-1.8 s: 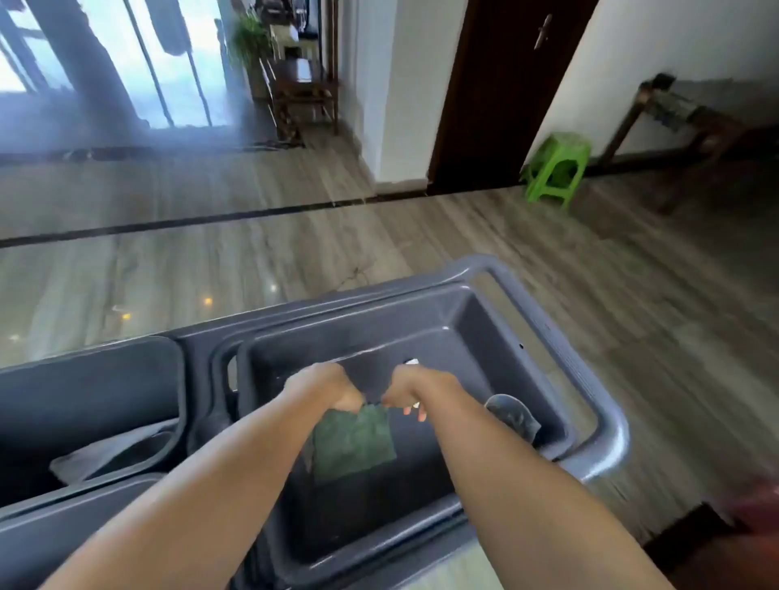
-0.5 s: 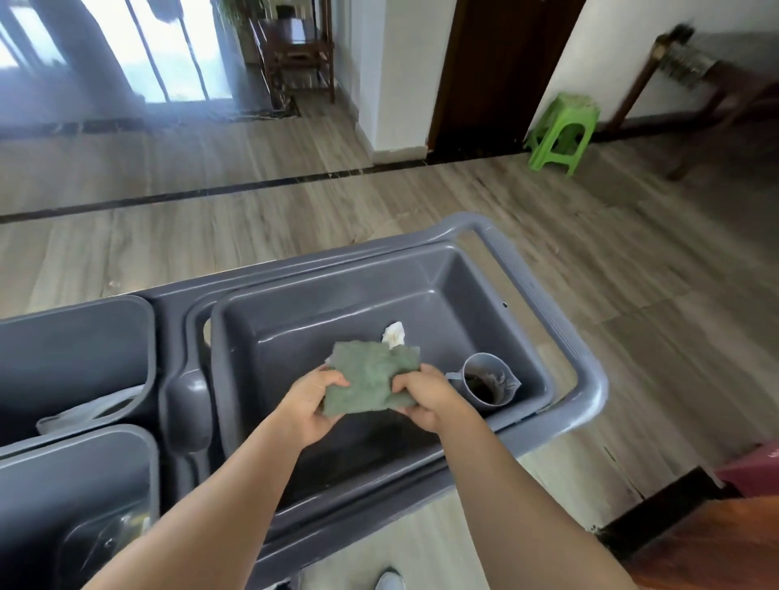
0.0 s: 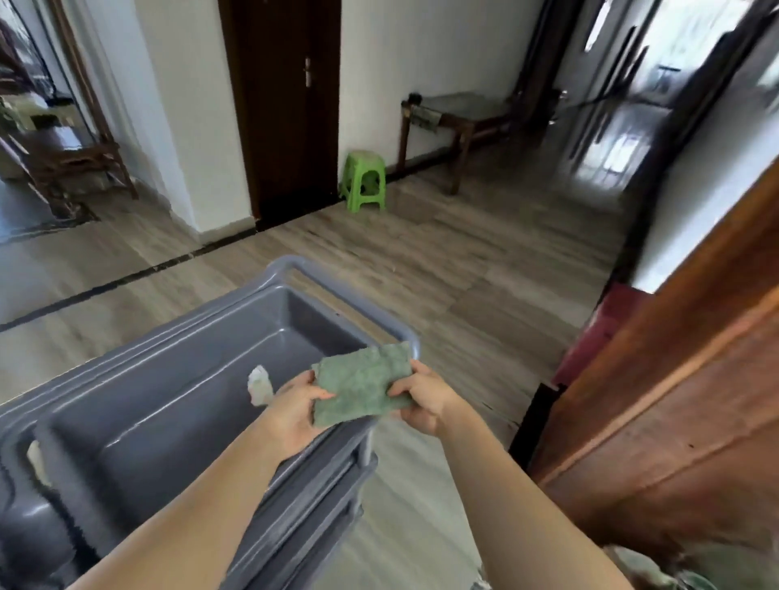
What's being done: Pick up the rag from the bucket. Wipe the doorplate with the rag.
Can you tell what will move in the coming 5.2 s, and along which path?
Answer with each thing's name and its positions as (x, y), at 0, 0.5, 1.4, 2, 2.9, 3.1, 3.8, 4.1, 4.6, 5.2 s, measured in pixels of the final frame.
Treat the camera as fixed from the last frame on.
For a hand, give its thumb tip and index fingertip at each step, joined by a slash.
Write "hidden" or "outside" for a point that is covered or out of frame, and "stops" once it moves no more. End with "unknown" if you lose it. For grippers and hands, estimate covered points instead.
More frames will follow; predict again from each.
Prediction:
green rag: (362, 383) (585, 543) outside hidden hidden hidden hidden hidden hidden hidden
left hand: (335, 398)/(348, 371) (540, 528)/(559, 501) outside outside unknown
right hand: (392, 400)/(378, 363) outside/(620, 536) outside unknown

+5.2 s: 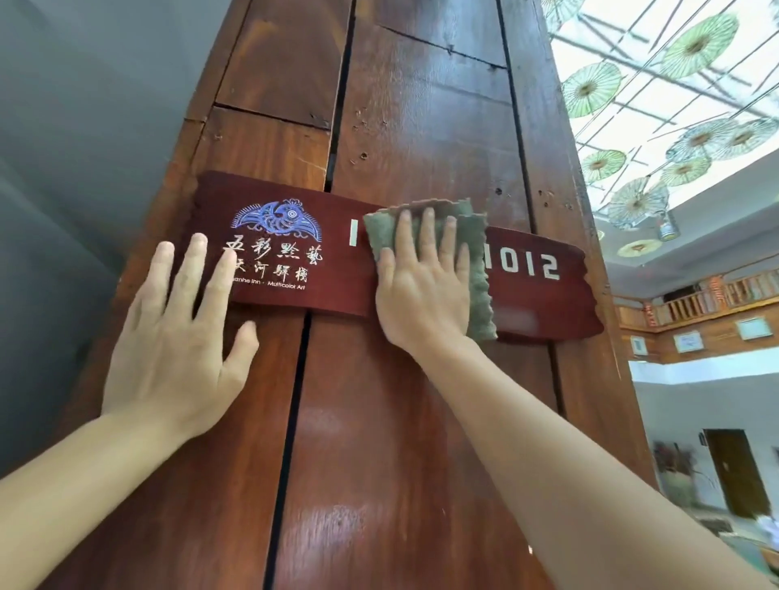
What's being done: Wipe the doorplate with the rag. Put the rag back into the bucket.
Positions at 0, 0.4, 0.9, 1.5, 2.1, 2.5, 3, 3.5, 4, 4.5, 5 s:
green rag: (428, 262) (444, 261) (347, 236) (206, 234) (240, 267) (346, 388) outside hidden hidden hidden hidden
left hand: (245, 322)/(219, 256) (227, 351)/(138, 300) (230, 374)/(158, 304) (230, 417)/(165, 340) (235, 412)/(163, 347) (228, 415)/(153, 365) outside unknown
right hand: (392, 249)/(413, 210) (398, 234)/(434, 210) (288, 224)/(312, 181) (131, 267)/(129, 224) (186, 332)/(172, 269) (323, 397)/(294, 346) outside unknown

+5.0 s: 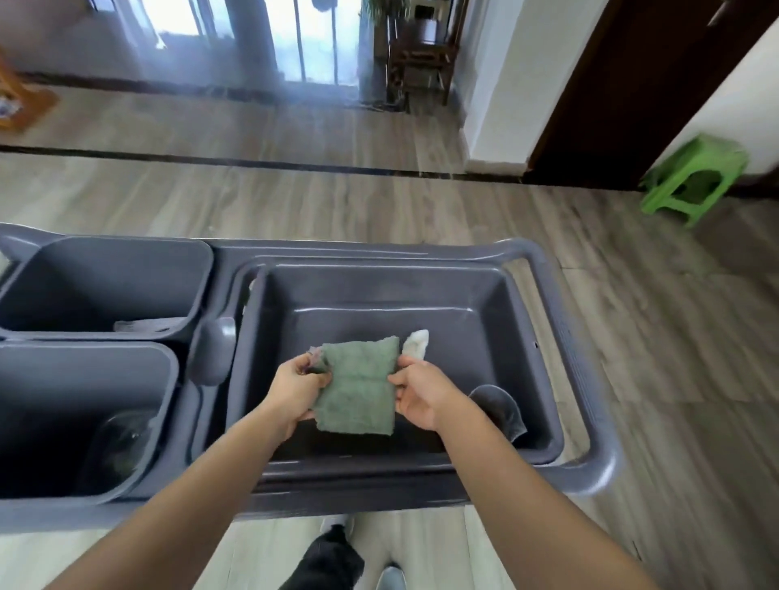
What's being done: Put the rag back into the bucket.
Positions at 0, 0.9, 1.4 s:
green rag: (357, 387) (350, 385) (341, 380)
left hand: (329, 377)/(338, 361) (327, 377)/(323, 377) (318, 389)/(317, 382)
right hand: (390, 382)/(378, 358) (371, 377)/(364, 373) (376, 385)/(371, 386)

